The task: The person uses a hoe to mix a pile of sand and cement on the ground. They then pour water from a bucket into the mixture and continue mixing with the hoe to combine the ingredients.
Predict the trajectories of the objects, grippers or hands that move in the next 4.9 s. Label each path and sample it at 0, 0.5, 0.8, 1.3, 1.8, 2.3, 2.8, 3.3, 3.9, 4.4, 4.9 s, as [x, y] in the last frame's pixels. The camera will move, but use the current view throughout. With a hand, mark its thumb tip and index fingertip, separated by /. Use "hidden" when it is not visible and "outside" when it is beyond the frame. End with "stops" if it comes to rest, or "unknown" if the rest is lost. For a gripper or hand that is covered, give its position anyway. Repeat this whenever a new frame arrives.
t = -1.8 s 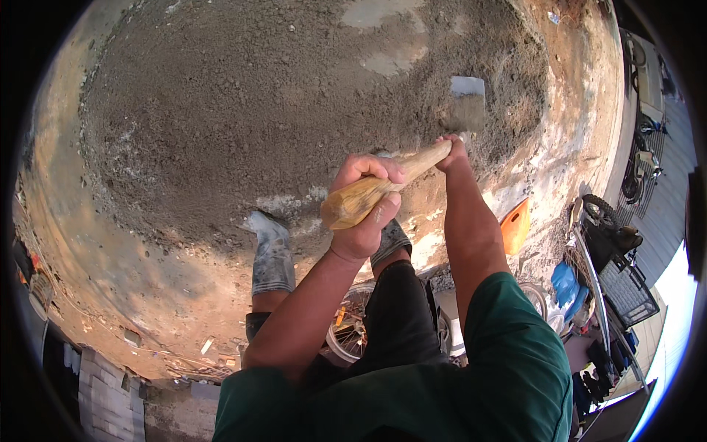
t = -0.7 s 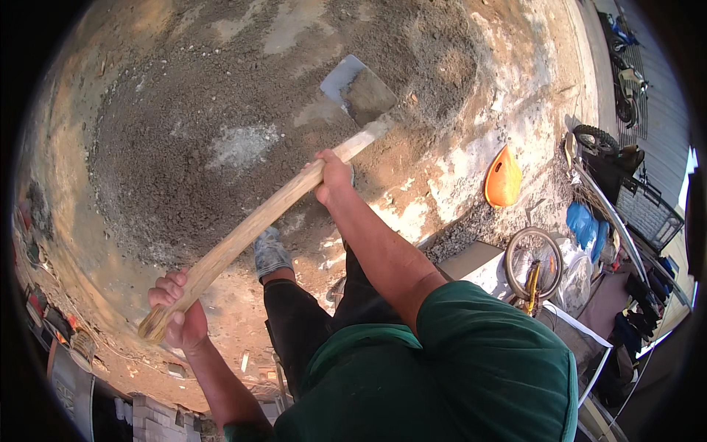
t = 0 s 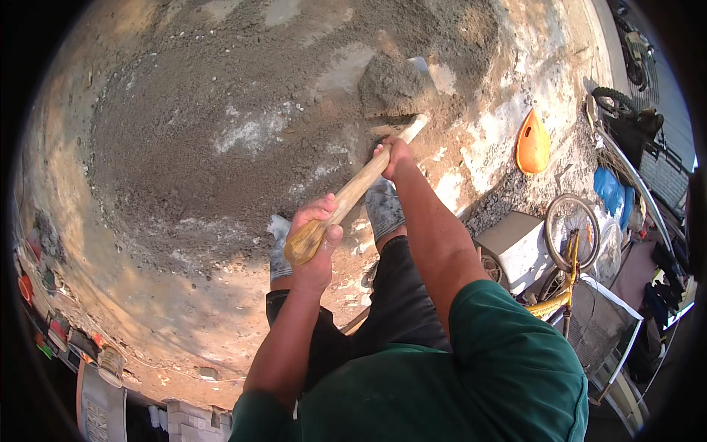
wooden-handled hoe: [371, 172] [193, 350] [286, 215] [430, 66] [242, 179] [140, 366] [268, 188] [164, 290] [198, 281] [189, 293] [159, 308]
left hand: [340, 230]/[326, 217] outside [184, 411]/[159, 382] [426, 73]/[411, 65] [197, 267]/[183, 260] unknown
right hand: [383, 139]/[384, 141] [181, 319]/[200, 305] [272, 188]/[298, 183] [432, 50]/[431, 52] [263, 138]/[268, 135] [148, 278]/[158, 269] [309, 108]/[312, 109] [202, 201]/[212, 197] [256, 183]/[262, 179] [236, 205]/[241, 205] [218, 183]/[232, 176]

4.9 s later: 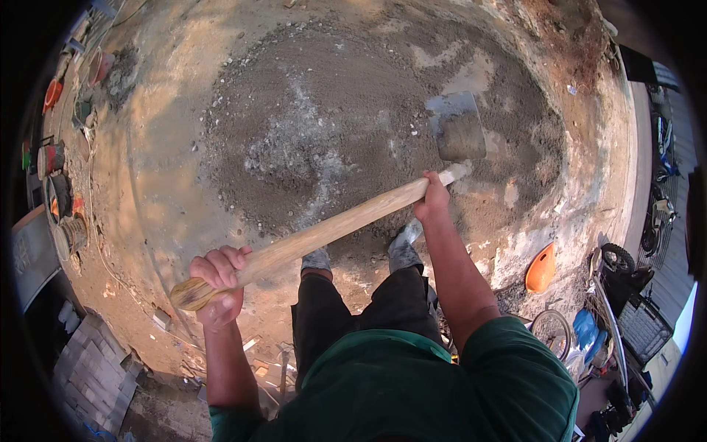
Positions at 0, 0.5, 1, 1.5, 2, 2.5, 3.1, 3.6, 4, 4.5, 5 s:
wooden-handled hoe: [381, 206] [360, 156] [319, 182] [361, 133] [255, 235] [340, 288] [371, 344] [371, 343] [335, 343] [280, 352] [254, 340]
left hand: [234, 302]/[214, 283] [332, 173]/[318, 166] [170, 320]/[157, 304] [342, 146]/[332, 140] [160, 345]/[158, 332] [243, 331]/[247, 340] [246, 365]/[240, 365] [238, 370]/[235, 370] [201, 349]/[198, 344] [165, 336]/[158, 330] [174, 307]/[176, 293]
right hand: [426, 172]/[425, 175] [377, 136]/[377, 137] [344, 153]/[360, 152] [364, 119]/[365, 121] [293, 179]/[298, 173] [373, 254]/[376, 246] [421, 311]/[417, 302] [397, 322]/[394, 314] [359, 326]/[357, 319] [311, 336]/[310, 332] [264, 384]/[296, 370]

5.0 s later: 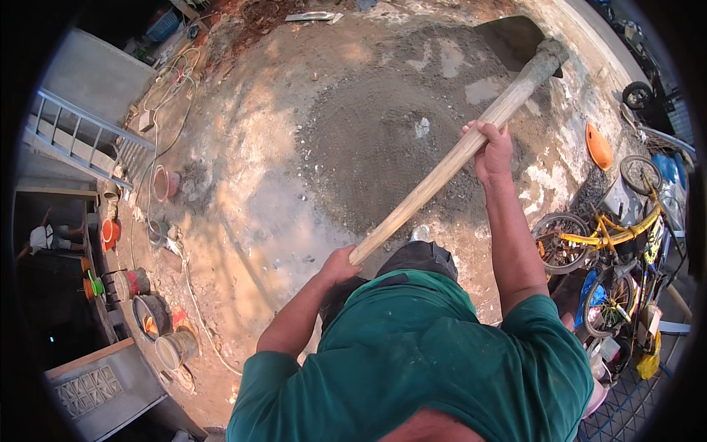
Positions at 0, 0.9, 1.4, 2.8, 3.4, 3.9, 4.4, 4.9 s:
wooden-handled hoe: [458, 157] [362, 229] [378, 170] [415, 218] [397, 230] [414, 196] [392, 217] [337, 169]
left hand: [361, 265]/[359, 253] [328, 316]/[326, 311] [339, 253]/[338, 248] [346, 317]/[345, 310] [366, 314]/[364, 313] [360, 276]/[356, 270] [332, 321]/[332, 311] [282, 225]/[284, 222]
right hand: [480, 125]/[487, 114] [345, 242]/[349, 240] [364, 171]/[372, 168] [375, 249]/[383, 244] [386, 240]/[392, 236] [397, 199]/[402, 197] [361, 241]/[368, 237] [331, 171]/[334, 172]

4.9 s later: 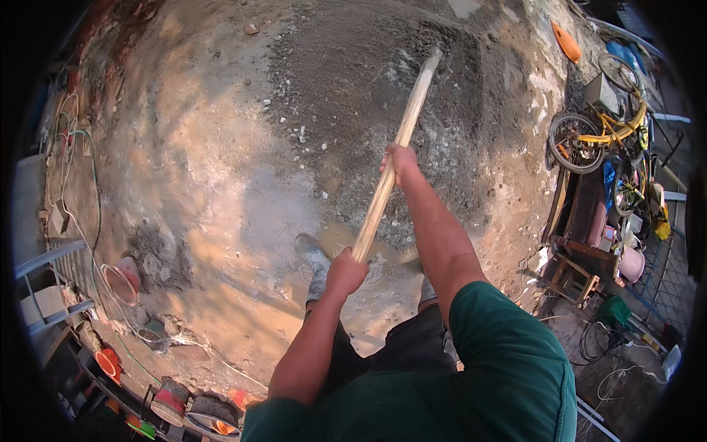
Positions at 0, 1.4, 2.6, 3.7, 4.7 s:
wooden-handled hoe: [402, 144] [504, 93] [306, 116] [293, 40] [261, 56]
left hand: [363, 265]/[354, 256] [331, 176]/[330, 158] [180, 187]/[183, 185] [168, 67]/[172, 68] [132, 63]/[145, 60]
right hand: [387, 149]/[389, 149] [483, 66]/[495, 75] [288, 119]/[300, 125] [276, 34]/[287, 44] [239, 40]/[251, 51]

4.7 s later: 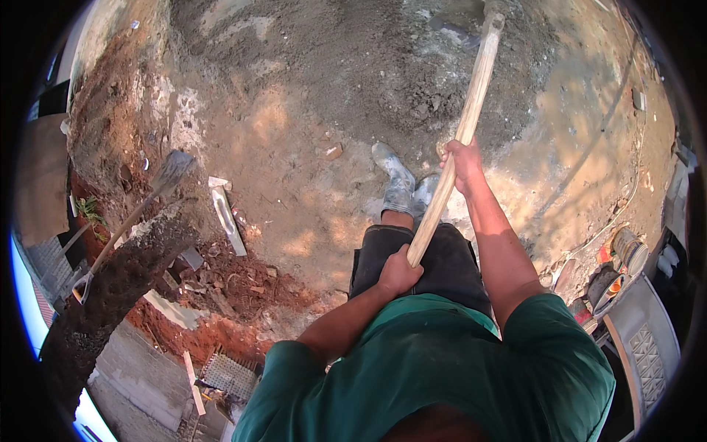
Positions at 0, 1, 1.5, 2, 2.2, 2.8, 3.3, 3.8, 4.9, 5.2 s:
wooden-handled hoe: [466, 127] [393, 10] [375, 35] [333, 70] [375, 60] [309, 19] outside [280, 11] outside outside
left hand: [419, 267]/[412, 254] [307, 138]/[306, 126] [258, 163]/[257, 153] [256, 194]/[258, 184] [253, 175]/[255, 160] [193, 72]/[200, 68] [214, 43]/[219, 35] [155, 98]/[159, 90] outside outside
right hand: [447, 147]/[455, 136] [367, 18]/[378, 17] [308, 60]/[324, 58] [307, 86]/[319, 85] [327, 65]/[343, 65] [298, 25]/[304, 29] outside [256, 12]/[267, 15] outside outside

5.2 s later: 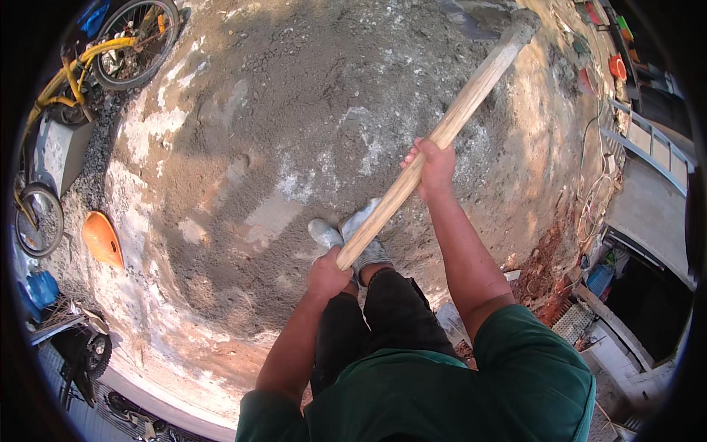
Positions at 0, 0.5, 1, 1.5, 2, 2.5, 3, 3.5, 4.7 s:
wooden-handled hoe: [447, 129] [363, 181] [522, 77] [313, 57] [291, 75] [435, 80] outside [439, 37] [388, 38]
left hand: [348, 270]/[340, 258] [291, 337]/[282, 323] [383, 148]/[378, 133] [184, 102]/[188, 99] [108, 93]/[119, 81] [303, 46]/[310, 45] outside outside outside
right hand: [416, 145]/[420, 143] [342, 200]/[347, 195] [522, 62]/[521, 66] [316, 58]/[315, 63] [268, 64]/[273, 73] [439, 86]/[444, 98] outside/[318, 2] [437, 41]/[442, 55] [374, 43]/[377, 60]

